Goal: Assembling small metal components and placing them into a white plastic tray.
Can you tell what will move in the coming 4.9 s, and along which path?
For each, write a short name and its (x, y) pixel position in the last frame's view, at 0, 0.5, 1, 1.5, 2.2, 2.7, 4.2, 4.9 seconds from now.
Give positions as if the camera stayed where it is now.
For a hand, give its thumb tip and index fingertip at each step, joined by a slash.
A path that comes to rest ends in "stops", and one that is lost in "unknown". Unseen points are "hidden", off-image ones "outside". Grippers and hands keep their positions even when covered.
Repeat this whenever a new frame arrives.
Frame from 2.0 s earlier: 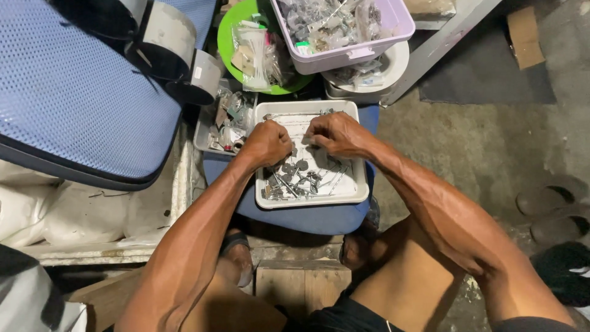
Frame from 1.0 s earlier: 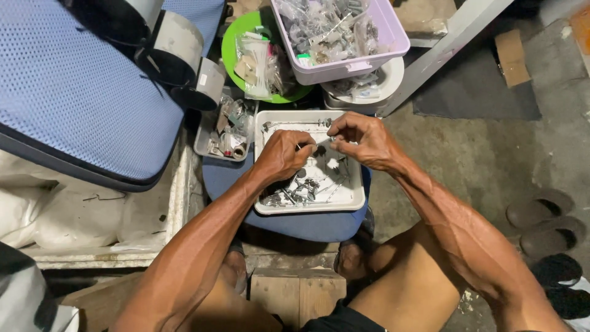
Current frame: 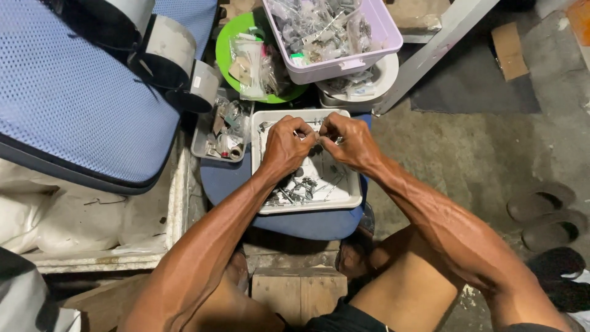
metal nail with washer: (317, 136) (333, 129) hidden hidden hidden hidden hidden hidden
left hand: (314, 135)/(310, 136) (307, 147)/(312, 150) (315, 132)/(319, 125) (289, 145)/(287, 147) (287, 149)/(283, 150) (292, 151)/(289, 153) (318, 133)/(322, 126) (312, 139)/(310, 141)
right hand: (322, 140)/(324, 134) (339, 135)/(339, 130) (335, 138)/(336, 136) (339, 149)/(338, 146) (330, 130)/(333, 121) (334, 129)/(338, 123) (331, 131)/(329, 125) (340, 148)/(342, 137)

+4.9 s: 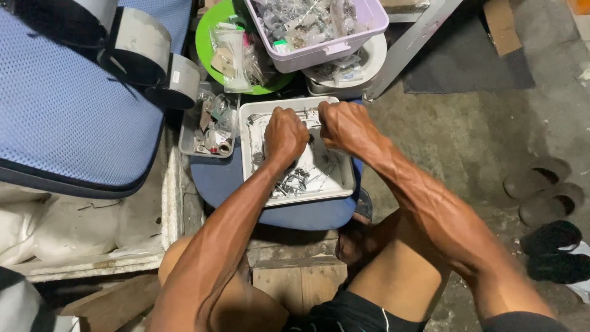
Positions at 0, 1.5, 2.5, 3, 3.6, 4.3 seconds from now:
metal nail with washer: hidden hidden (322, 121) (315, 131) (313, 124) (324, 133)
left hand: (300, 128)/(299, 131) (287, 139)/(284, 140) (314, 131)/(320, 127) (309, 134)/(313, 135) (311, 125)/(308, 124) (305, 125)/(307, 129)
right hand: (329, 137)/(330, 125) (332, 134)/(333, 132) (329, 116)/(324, 113) (322, 132)/(318, 125) (318, 127)/(317, 118) (334, 139)/(333, 133)

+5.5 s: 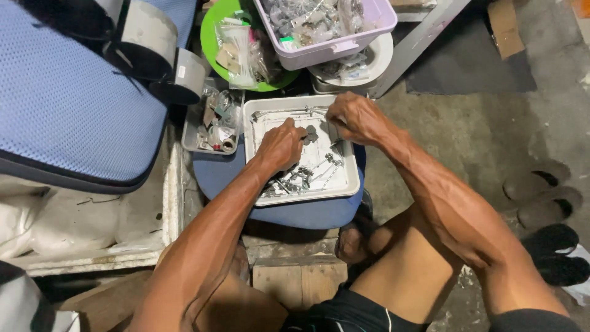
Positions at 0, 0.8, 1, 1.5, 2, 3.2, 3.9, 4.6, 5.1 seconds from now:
left hand: (298, 144)/(304, 140) (295, 136)/(298, 136) (315, 134)/(317, 128) (309, 133)/(311, 131) (314, 138)/(310, 136) (306, 139)/(310, 141) (305, 133)/(307, 131) (279, 127)/(278, 127) (312, 121)/(312, 114)
right hand: (334, 125)/(334, 123) (341, 129)/(345, 122) (330, 127)/(328, 117) (334, 123)/(327, 117) (334, 130)/(327, 126) (337, 120)/(339, 117) (333, 117)/(332, 113) (346, 146)/(344, 138) (326, 117)/(329, 102)

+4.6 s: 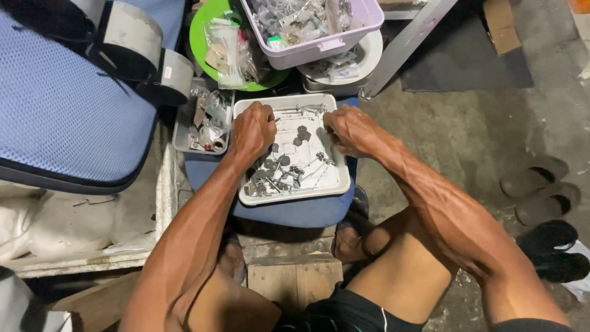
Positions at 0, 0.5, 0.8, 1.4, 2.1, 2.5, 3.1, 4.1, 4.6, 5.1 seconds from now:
metal nail with washer: hidden (307, 111) (303, 110) (310, 126) (312, 117) (306, 136) hidden hidden hidden hidden
metal nail with washer: hidden hidden hidden hidden hidden hidden hidden (319, 139) (315, 119) (306, 126)
left hand: (270, 125)/(269, 126) (299, 118)/(299, 111) (296, 117)/(299, 114) (299, 131)/(300, 130) (307, 117)/(304, 112) (272, 127)/(271, 133) (293, 153)/(289, 156) (307, 145)/(303, 144) (303, 125)/(299, 123) (300, 129)/(299, 127)
right hand: (337, 143)/(335, 135) (313, 113)/(316, 99) (306, 112)/(310, 97) (315, 128)/(312, 120) (314, 124)/(311, 112) (315, 138)/(310, 131) (330, 132)/(328, 127) (322, 140)/(322, 135) (322, 119)/(318, 116) (308, 125)/(305, 122)

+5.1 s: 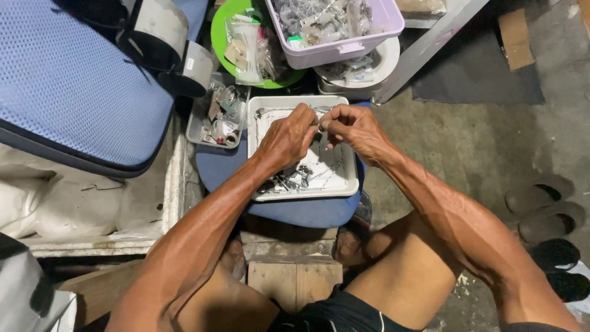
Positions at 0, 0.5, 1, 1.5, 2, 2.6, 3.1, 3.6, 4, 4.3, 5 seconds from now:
metal nail with washer: (320, 126) (320, 123) (338, 125) hidden hidden hidden hidden hidden hidden hidden hidden
left hand: (314, 129)/(313, 127) (316, 124)/(314, 124) (305, 126)/(309, 128) (294, 122)/(298, 126) (294, 152)/(293, 157) (285, 151)/(280, 154) (277, 160)/(273, 162) (276, 161)/(271, 163) (279, 161)/(273, 162) (290, 160)/(287, 162) (299, 154)/(298, 160)
right hand: (323, 125)/(320, 122) (324, 133)/(323, 121) (344, 135)/(342, 126) (336, 127)/(336, 123) (335, 144)/(332, 143) (341, 170)/(338, 169) (334, 128)/(332, 122) (319, 174)/(294, 167) (318, 178)/(309, 175) (320, 172)/(320, 171) (318, 150)/(312, 147)

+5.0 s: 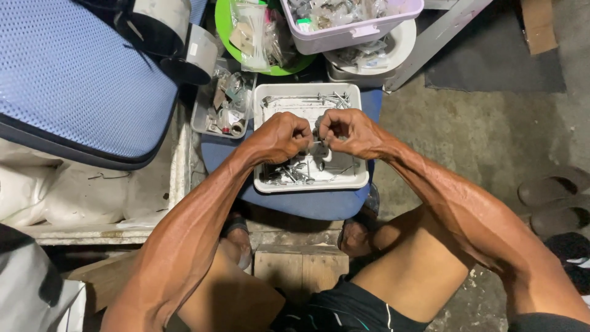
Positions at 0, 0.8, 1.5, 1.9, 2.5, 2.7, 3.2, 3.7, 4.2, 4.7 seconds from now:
metal nail with washer: (317, 141) (321, 127) (319, 129) (352, 124) (335, 120) hidden hidden hidden hidden hidden
left hand: (307, 145)/(306, 151) (312, 129)/(316, 129) (309, 113)/(311, 115) (301, 113)/(305, 113) (279, 122)/(282, 127) (286, 130)/(284, 136) (309, 156)/(305, 159) (320, 124)/(318, 125) (319, 119)/(320, 117) (320, 110)/(319, 111)
right hand: (327, 140)/(321, 138) (328, 131)/(323, 120) (326, 138)/(324, 131) (353, 129)/(353, 123) (346, 130)/(342, 128) (343, 120)/(339, 118) (344, 114)/(341, 108) (337, 116)/(331, 110) (329, 116)/(326, 110) (329, 119)/(327, 108)

